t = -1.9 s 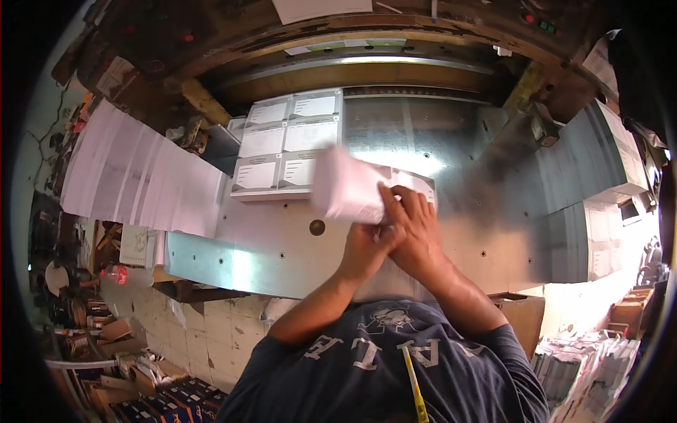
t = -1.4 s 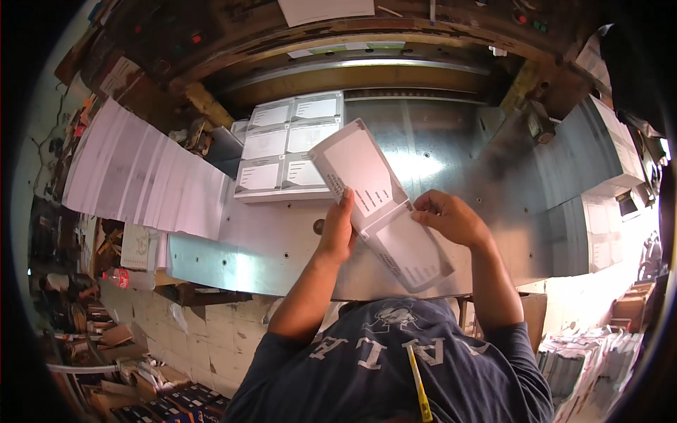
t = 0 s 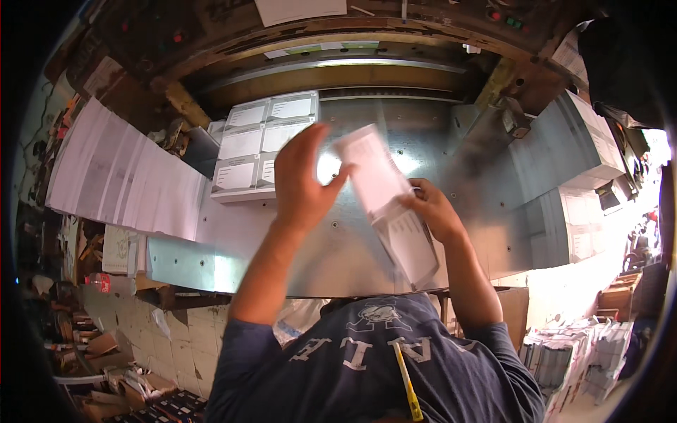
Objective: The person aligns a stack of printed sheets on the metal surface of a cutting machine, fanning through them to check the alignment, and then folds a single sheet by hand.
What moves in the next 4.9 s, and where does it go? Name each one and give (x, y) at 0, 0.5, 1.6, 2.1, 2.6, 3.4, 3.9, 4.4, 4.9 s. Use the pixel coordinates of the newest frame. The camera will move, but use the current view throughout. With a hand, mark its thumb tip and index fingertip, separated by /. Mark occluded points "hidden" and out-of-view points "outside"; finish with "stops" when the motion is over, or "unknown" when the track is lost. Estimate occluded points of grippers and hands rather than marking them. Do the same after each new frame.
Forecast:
printed paper sheet with grey-bordered panels: (388, 208) (395, 227) (391, 214) (391, 207) (392, 209) (396, 207) (381, 208) (375, 208) (374, 210)
left hand: (348, 178)/(331, 141) (377, 239)/(374, 213) (401, 233)/(396, 202) (404, 228)/(400, 196) (406, 228)/(399, 192) (401, 219)/(396, 195) (372, 210)/(374, 194) (350, 216)/(355, 198) (354, 251)/(360, 203)
right hand: (403, 199)/(398, 189) (430, 220)/(436, 220) (446, 197)/(424, 185) (421, 205)/(405, 191) (430, 228)/(440, 218) (435, 210)/(422, 211) (386, 208)/(389, 181) (369, 220)/(382, 180) (371, 225)/(379, 184)

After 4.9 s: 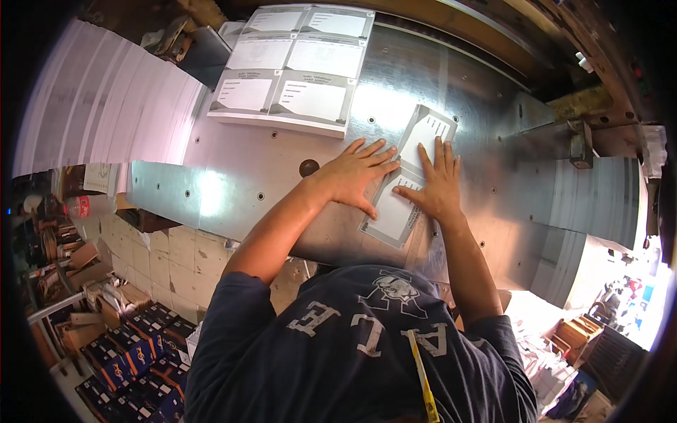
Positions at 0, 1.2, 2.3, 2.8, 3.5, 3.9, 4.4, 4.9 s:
printed paper sheet with grey-bordered panels: (409, 176) (411, 173) (380, 225) (377, 234) (377, 237) (380, 242) (368, 242) (398, 222)
left hand: (373, 215)/(397, 162) (378, 207)/(388, 158) (336, 215)/(342, 190) (334, 225)/(335, 219) (335, 234)/(339, 216) (337, 243)/(343, 220) (356, 236)/(350, 203) (245, 183)/(251, 178)
right hand: (399, 190)/(424, 146) (397, 220)/(420, 172) (389, 183)/(392, 164) (408, 218)/(405, 198) (409, 222)/(402, 208) (411, 231)/(405, 215) (392, 233)/(395, 218) (474, 221)/(476, 207)

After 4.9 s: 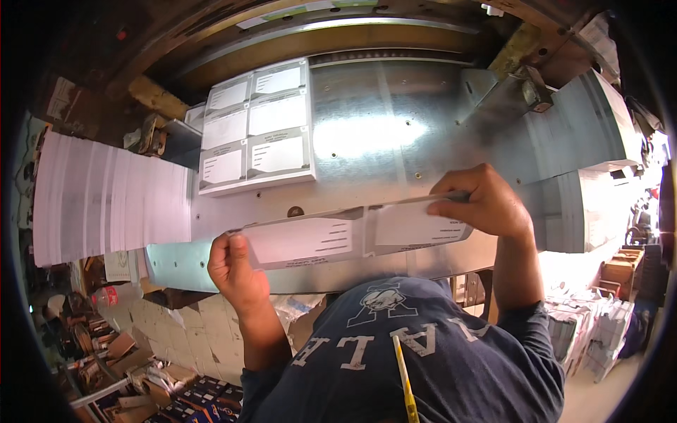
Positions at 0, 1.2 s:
printed paper sheet with grey-bordered panels: (360, 233) (354, 199)
left hand: (233, 239)/(237, 234) (218, 241)/(226, 229)
right hand: (433, 207)/(432, 194) (462, 164)/(453, 154)

